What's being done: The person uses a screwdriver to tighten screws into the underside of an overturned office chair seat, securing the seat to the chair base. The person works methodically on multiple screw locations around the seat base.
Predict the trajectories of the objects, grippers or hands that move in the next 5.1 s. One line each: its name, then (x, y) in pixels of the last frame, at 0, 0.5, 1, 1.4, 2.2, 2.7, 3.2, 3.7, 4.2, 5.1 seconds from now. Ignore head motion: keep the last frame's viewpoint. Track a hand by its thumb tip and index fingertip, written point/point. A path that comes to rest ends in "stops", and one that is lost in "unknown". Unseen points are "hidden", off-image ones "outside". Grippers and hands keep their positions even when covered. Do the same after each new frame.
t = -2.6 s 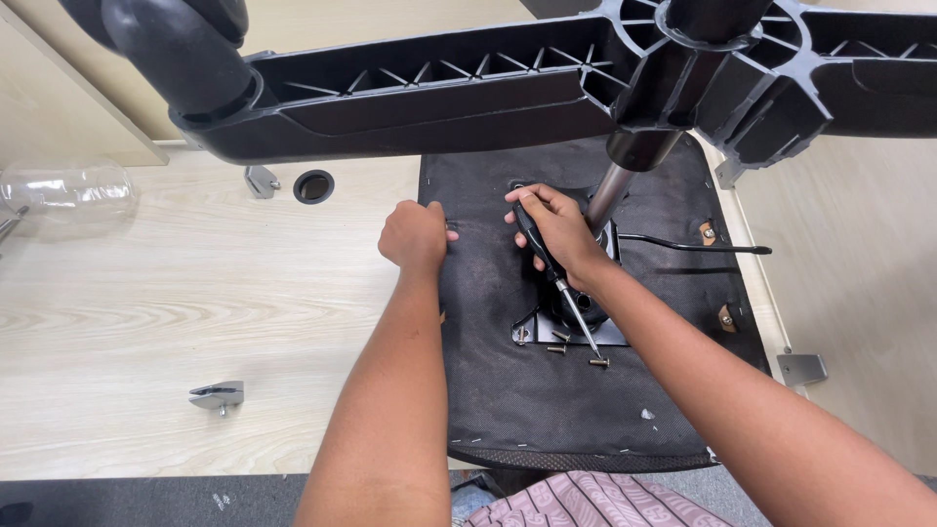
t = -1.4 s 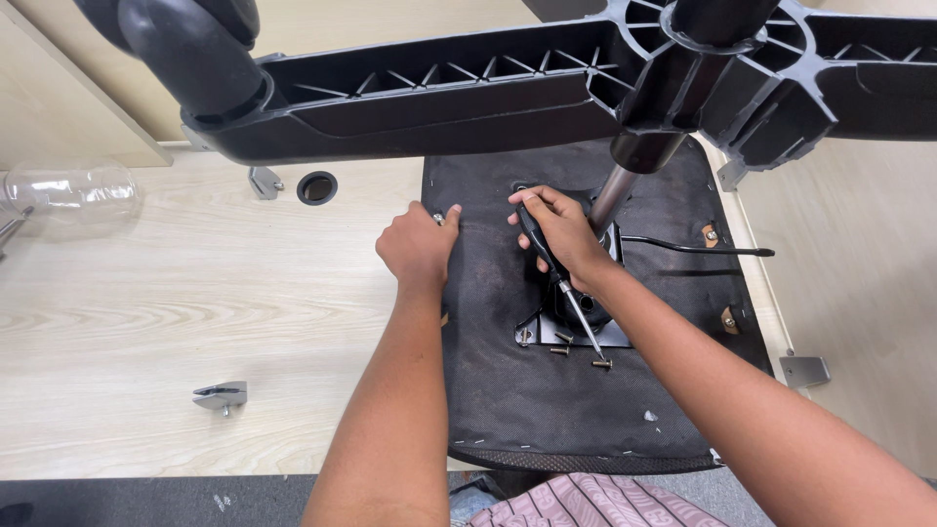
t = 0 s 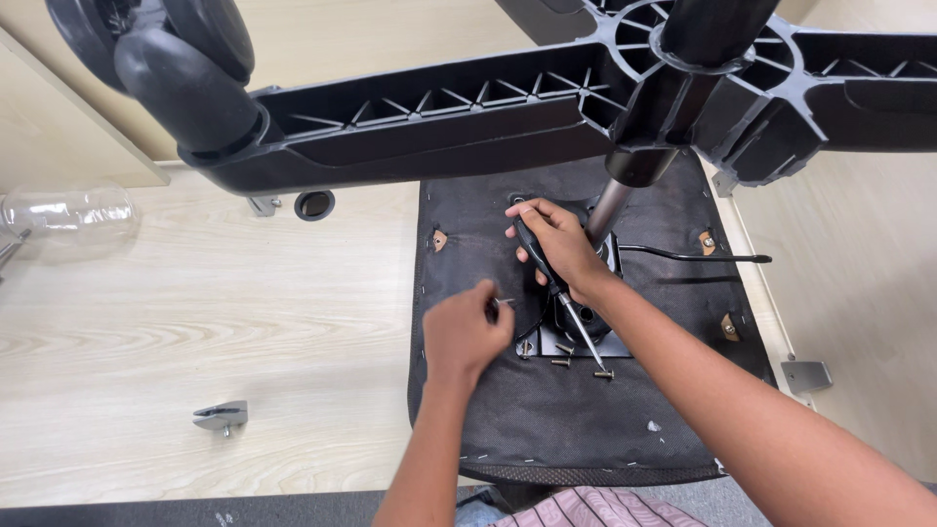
black-handled screwdriver: (555, 283) (560, 291) (596, 339) (649, 306) (659, 306) (603, 313) (467, 271) (460, 279) (452, 287) (433, 292)
small metal screw: (504, 302) (523, 336) (517, 335) (517, 335) (517, 335) (517, 335) (517, 335) (517, 335) hidden hidden
left hand: (503, 302)/(493, 307) (540, 343)/(525, 319) (540, 345)/(525, 320) (551, 357)/(531, 319) (534, 342)/(526, 315) (436, 328)/(418, 308) (433, 334)/(429, 320) (439, 330)/(434, 332) stops
right hand: (523, 209)/(507, 216) (508, 228)/(504, 225) (533, 279)/(536, 283) (597, 289)/(632, 269) (603, 251)/(626, 226) (546, 291)/(553, 273) (456, 252)/(463, 222) (442, 272)/(453, 238) (432, 289)/(447, 252) (428, 293)/(411, 247)

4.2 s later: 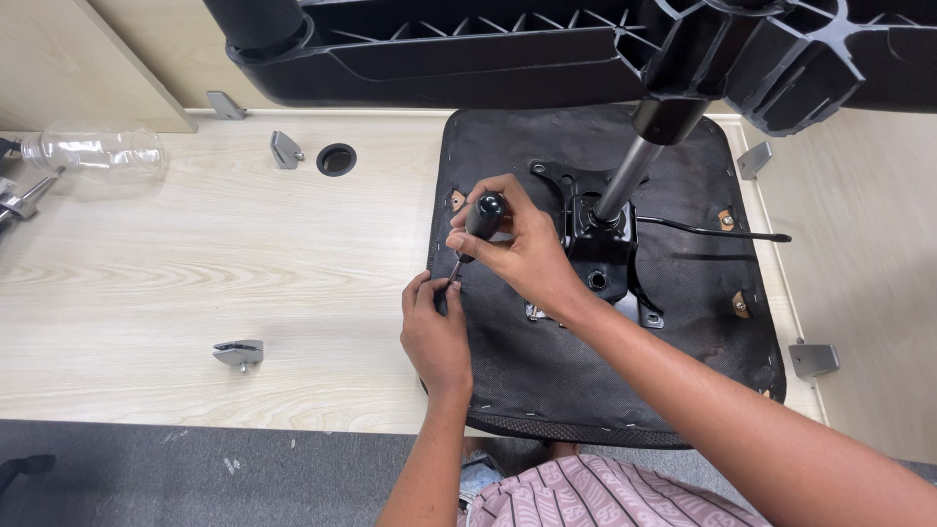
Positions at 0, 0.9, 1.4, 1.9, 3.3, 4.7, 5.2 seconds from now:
black-handled screwdriver: (473, 239) (455, 241) (454, 243) (461, 237) (456, 238) (457, 232) (464, 235)
right hand: (453, 239)/(471, 205) (449, 242)/(437, 195) (441, 235)/(431, 209) (442, 232)/(446, 219) (460, 245)/(436, 218) (473, 223)/(457, 214) (457, 229)/(457, 205)

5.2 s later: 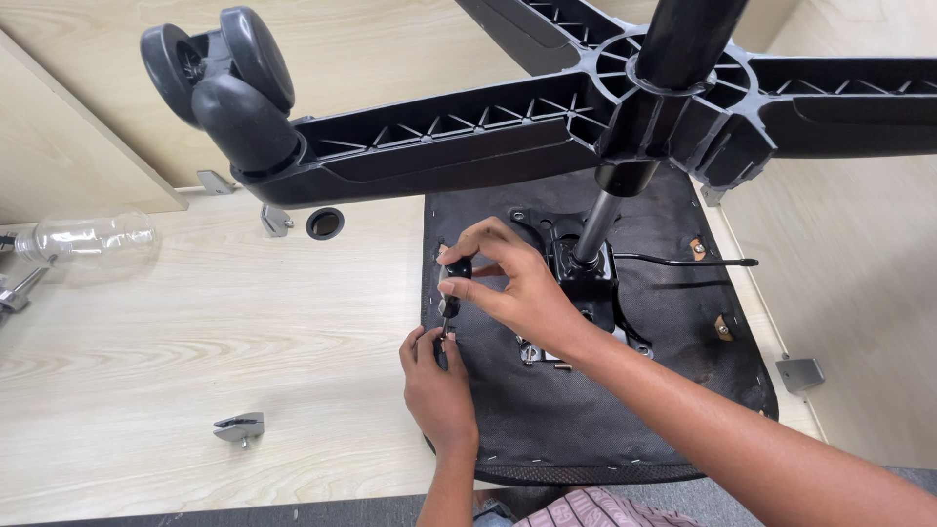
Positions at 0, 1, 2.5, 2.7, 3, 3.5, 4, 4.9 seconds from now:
right hand: (445, 288)/(443, 266) (438, 301)/(445, 270) (441, 293)/(422, 282) (435, 309)/(429, 291) (440, 303)/(454, 299) (441, 293)/(435, 262) (445, 285)/(432, 271) (434, 293)/(432, 258)

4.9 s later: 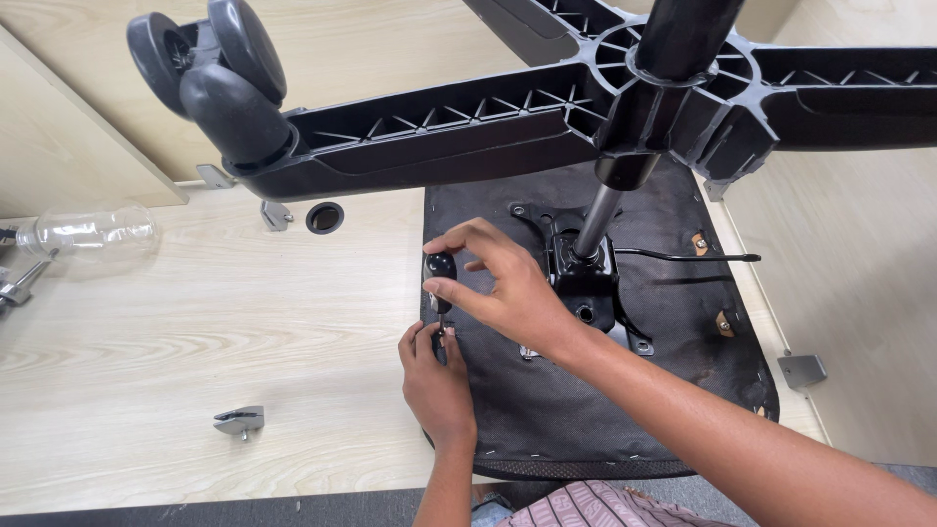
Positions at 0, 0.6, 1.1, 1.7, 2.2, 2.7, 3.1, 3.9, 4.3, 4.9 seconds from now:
right hand: (431, 288)/(430, 252) (431, 285)/(417, 257) (437, 284)/(423, 250) (444, 277)/(432, 246) (444, 284)/(430, 241) (446, 286)/(424, 257) (439, 287)/(429, 256) (447, 282)/(427, 244) (443, 290)/(433, 271) (442, 292)/(423, 272)

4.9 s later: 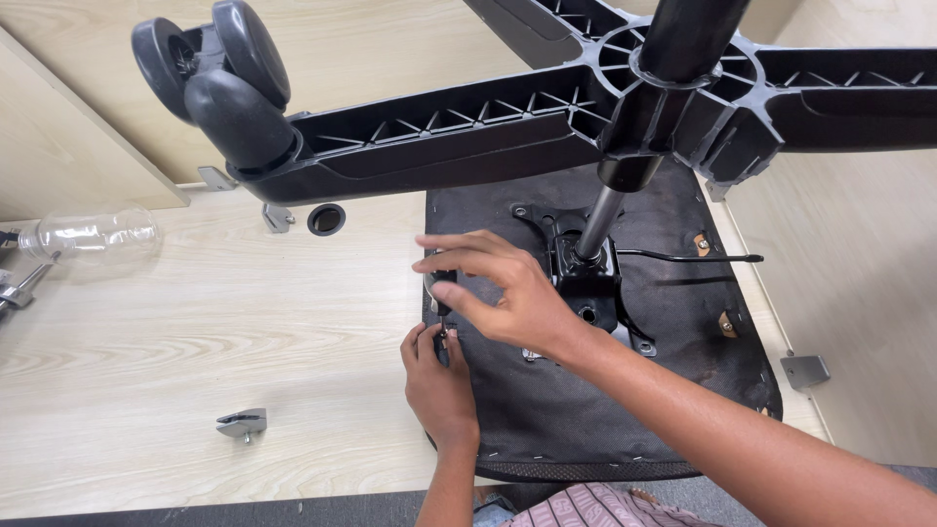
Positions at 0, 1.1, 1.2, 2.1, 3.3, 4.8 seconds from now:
right hand: (442, 294)/(423, 274) (439, 286)/(425, 259) (446, 275)/(422, 247) (440, 281)/(427, 257) (449, 284)/(427, 261) (440, 282)/(439, 262)

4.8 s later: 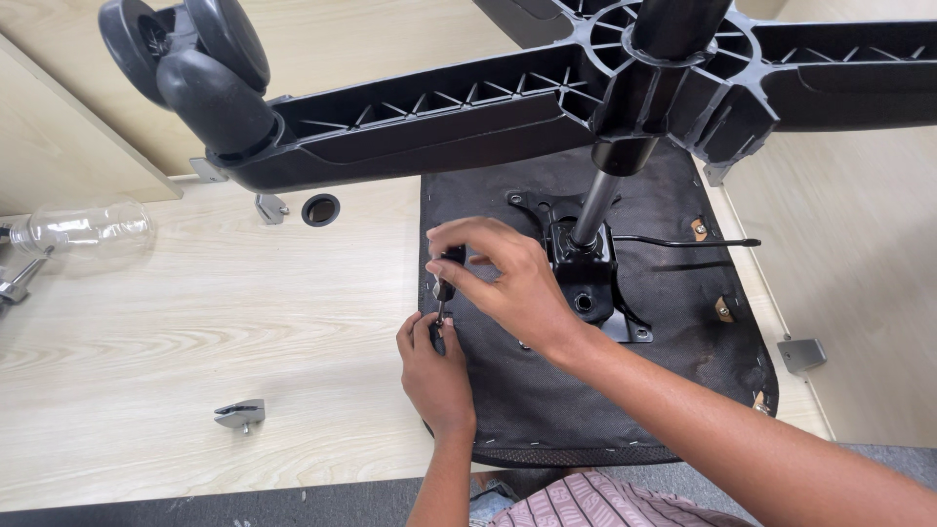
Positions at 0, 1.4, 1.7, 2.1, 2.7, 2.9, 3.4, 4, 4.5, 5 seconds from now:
right hand: (434, 270)/(434, 250) (428, 290)/(427, 257) (433, 271)/(423, 256) (423, 283)/(432, 256) (429, 277)/(425, 242) (433, 269)/(411, 240) (421, 286)/(417, 253) (428, 270)/(406, 242) (425, 280)/(426, 265) (436, 274)/(411, 242)

